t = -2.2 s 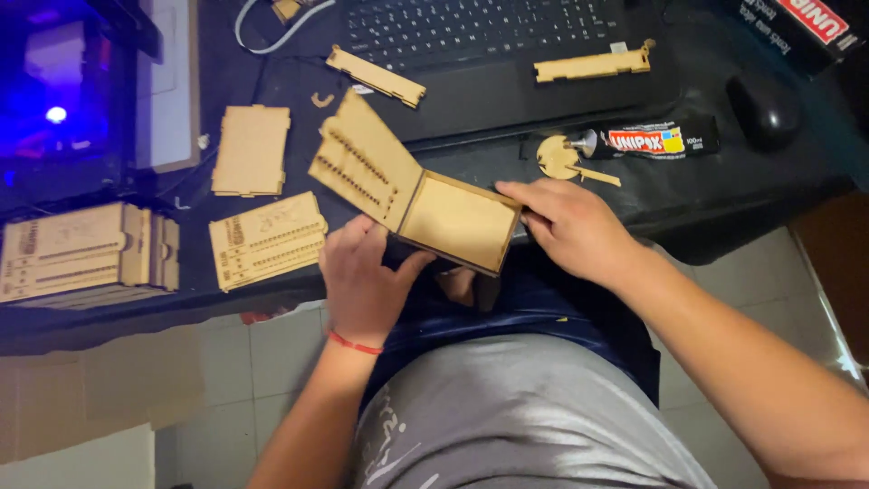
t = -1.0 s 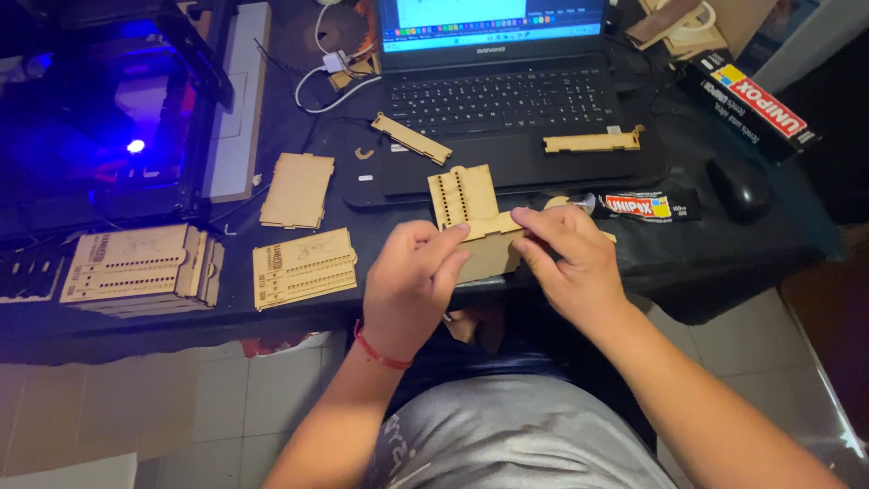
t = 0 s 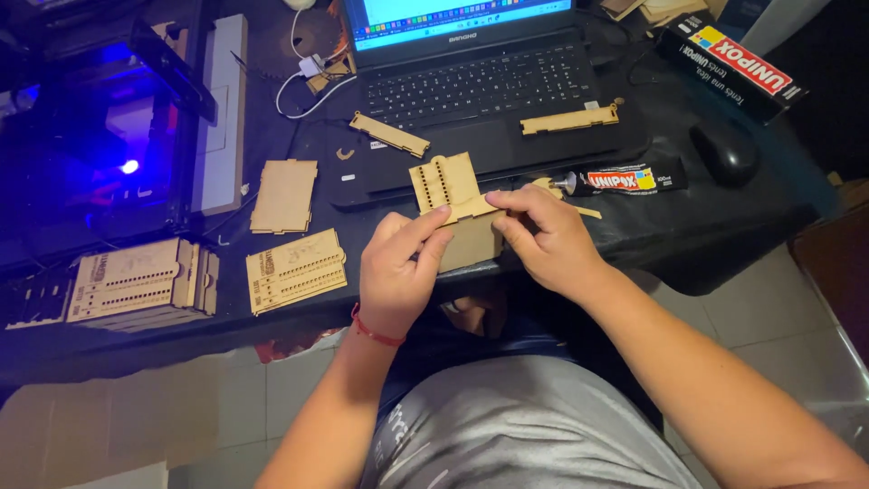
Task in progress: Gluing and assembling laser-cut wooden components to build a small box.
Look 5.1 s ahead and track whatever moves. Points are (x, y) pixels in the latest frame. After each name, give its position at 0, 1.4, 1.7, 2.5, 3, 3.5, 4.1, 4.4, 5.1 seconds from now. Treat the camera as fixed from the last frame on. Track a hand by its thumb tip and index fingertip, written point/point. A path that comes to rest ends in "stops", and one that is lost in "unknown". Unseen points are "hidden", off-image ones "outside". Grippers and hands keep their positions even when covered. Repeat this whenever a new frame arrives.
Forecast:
wooden box with engraved hinged lid: (462, 217) (458, 220) (461, 221) (468, 242) (496, 255) (551, 280) (562, 318) (566, 326) (515, 329)
left hand: (445, 232)/(445, 208) (446, 236)/(448, 218) (447, 235)/(450, 223) (454, 279)/(436, 253) (490, 301)/(489, 289) (469, 364)/(465, 304) (523, 404)/(506, 283) (535, 410)/(525, 298) (495, 390)/(467, 305)
right hand: (498, 216)/(489, 197) (497, 223)/(490, 215) (499, 220)/(496, 222) (527, 276)/(541, 237) (487, 302)/(555, 210) (560, 338)/(570, 281) (570, 354)/(585, 257) (578, 358)/(594, 257) (572, 330)/(586, 241)

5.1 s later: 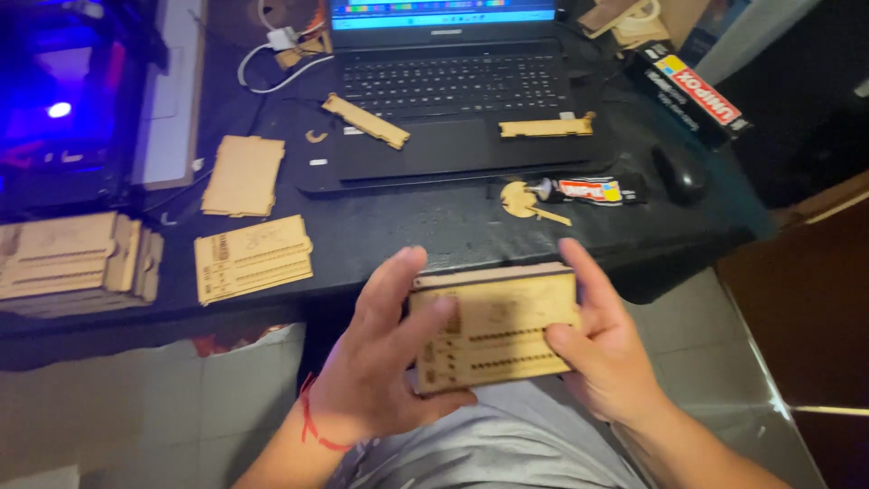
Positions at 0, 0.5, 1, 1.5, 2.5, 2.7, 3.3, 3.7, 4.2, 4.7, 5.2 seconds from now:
wooden box with engraved hinged lid: (496, 330) (519, 345) (518, 358) (523, 333) (507, 315) (507, 316) (490, 345) (384, 326) (216, 325) (179, 439) (85, 247)
left hand: (474, 391)/(454, 304) (524, 427)/(457, 282) (568, 426)/(460, 316) (565, 409)/(470, 289) (477, 275)/(499, 245) (477, 274)/(494, 238) (453, 322)/(441, 309) (303, 357)/(282, 349) (223, 368)/(134, 339) (128, 446)/(120, 335) outside
right hand: (550, 333)/(563, 247) (606, 373)/(590, 251) outside/(522, 411) outside/(563, 405) (571, 346)/(473, 309) (570, 345)/(470, 314) (537, 378)/(494, 314) (453, 380)/(446, 293) (319, 397)/(297, 296) (268, 393)/(229, 327) (151, 230)/(153, 208)

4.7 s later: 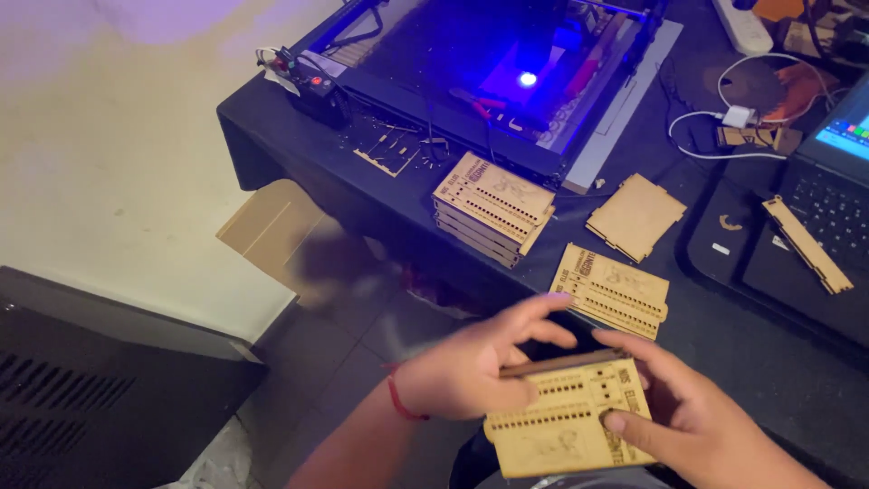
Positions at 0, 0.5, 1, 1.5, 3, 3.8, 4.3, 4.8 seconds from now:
wooden box with engraved hinged lid: (568, 414) (552, 209) (505, 194) (500, 188) stops
plain tabbed wooden base panel: (635, 217) (635, 217) (635, 217) (635, 217) (635, 217) (649, 213) (658, 201) (822, 367)
left hand: (536, 388)/(559, 296) (435, 220)/(432, 175) (449, 203)/(448, 174) (441, 199)/(435, 169) outside/(641, 374) (677, 250)/(647, 208) (672, 232)/(655, 202) (826, 314)/(841, 348)
right hand: (610, 422)/(595, 336) (595, 223)/(604, 207) (553, 199)/(569, 183) (541, 216)/(554, 185) (678, 348)/(632, 287) outside/(699, 468) outside outside

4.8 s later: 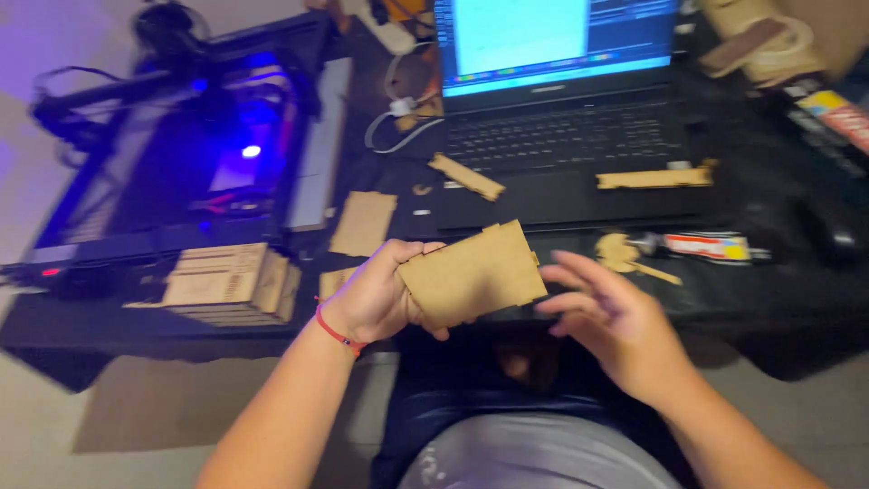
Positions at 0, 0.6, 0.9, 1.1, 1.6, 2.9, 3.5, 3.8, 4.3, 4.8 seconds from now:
plain tabbed wooden base panel: (472, 276) (531, 285) (530, 282) (528, 286) (510, 317) (517, 304) (506, 264) stops
wooden side strip with hinge loop: (467, 177) (467, 177) (467, 177) (467, 177) (467, 177) (467, 177) (467, 177) (465, 178) (470, 179) (476, 229)
left hand: (424, 248)/(456, 262) (495, 343)/(469, 252) (483, 328)/(466, 257) (479, 324)/(467, 267) (486, 330)/(474, 295) (503, 355)/(520, 286) (470, 215)/(484, 205) (442, 176)/(457, 180) (449, 171)/(467, 163) (458, 248)/(463, 217)
right hand: (564, 319)/(554, 269) (578, 308)/(573, 319) (583, 307)/(570, 312) (586, 313)/(568, 310) (582, 329)/(565, 339) (563, 325)/(551, 339) (634, 370)/(620, 358) (623, 372)/(612, 360) unknown

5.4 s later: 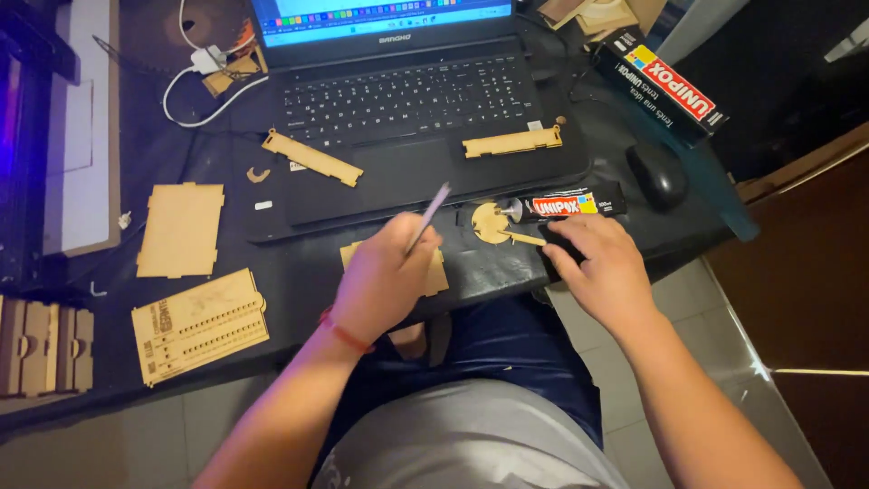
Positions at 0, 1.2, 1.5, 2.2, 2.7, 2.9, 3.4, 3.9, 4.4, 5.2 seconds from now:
wooden side strip with hinge loop: (424, 225) (471, 232) (472, 231) (471, 229) (454, 223) (436, 225) (448, 252) (466, 279) (468, 282) (458, 314)
small wooden glue applicator stick: (524, 238) (517, 236) (513, 233) (506, 231) (517, 222) (530, 208) (559, 177) (518, 260) (543, 260) (631, 268)
left hand: (424, 248)/(429, 247) (453, 257)/(458, 249) (454, 255)/(457, 250) (452, 256)/(457, 248) (447, 254)/(455, 240) (433, 252)/(443, 244) (433, 265)/(445, 271) (456, 293)/(459, 308) (460, 293)/(453, 318) (451, 298)/(406, 319)
right hand: (553, 246)/(552, 225) (519, 242)/(512, 229) (519, 240)/(517, 229) (517, 232)/(512, 228) (536, 225)/(519, 226) (546, 213)/(534, 213) (596, 183)/(575, 176) (557, 258)/(543, 250) (581, 262)/(567, 253) (661, 278)/(647, 264)

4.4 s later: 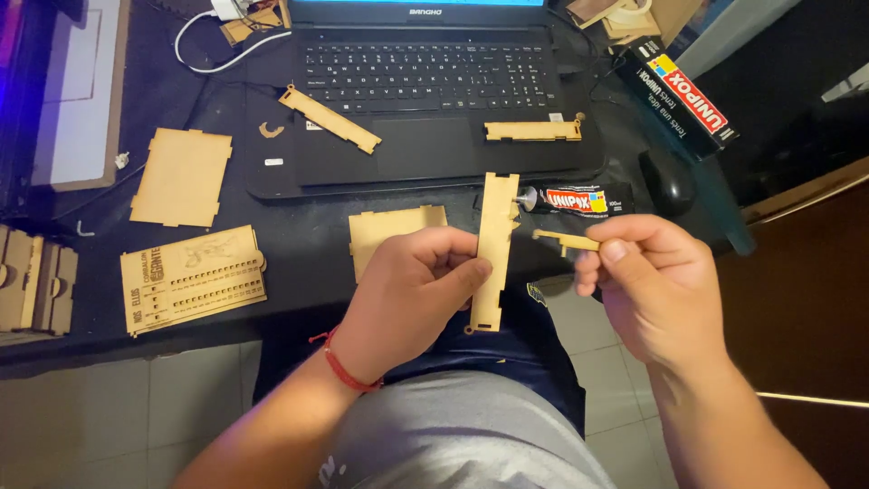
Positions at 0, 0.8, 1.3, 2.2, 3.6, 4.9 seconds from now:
wooden side strip with hinge loop: (493, 253) (484, 280) (488, 315) (509, 276) (516, 281) (520, 286)
small wooden glue applicator stick: (569, 240) (661, 252) (658, 274) (564, 270) (566, 284) (566, 304)
left hand: (483, 264)/(473, 288) (478, 265)/(429, 282) (475, 303)/(483, 306) (500, 293)/(458, 318) (493, 293)/(463, 323) (501, 293)/(468, 325)
right hand: (607, 245)/(593, 235) (689, 265)/(677, 251) (692, 287)/(677, 273) (601, 272)/(592, 265) (606, 291)/(598, 284) (593, 316)/(597, 303)

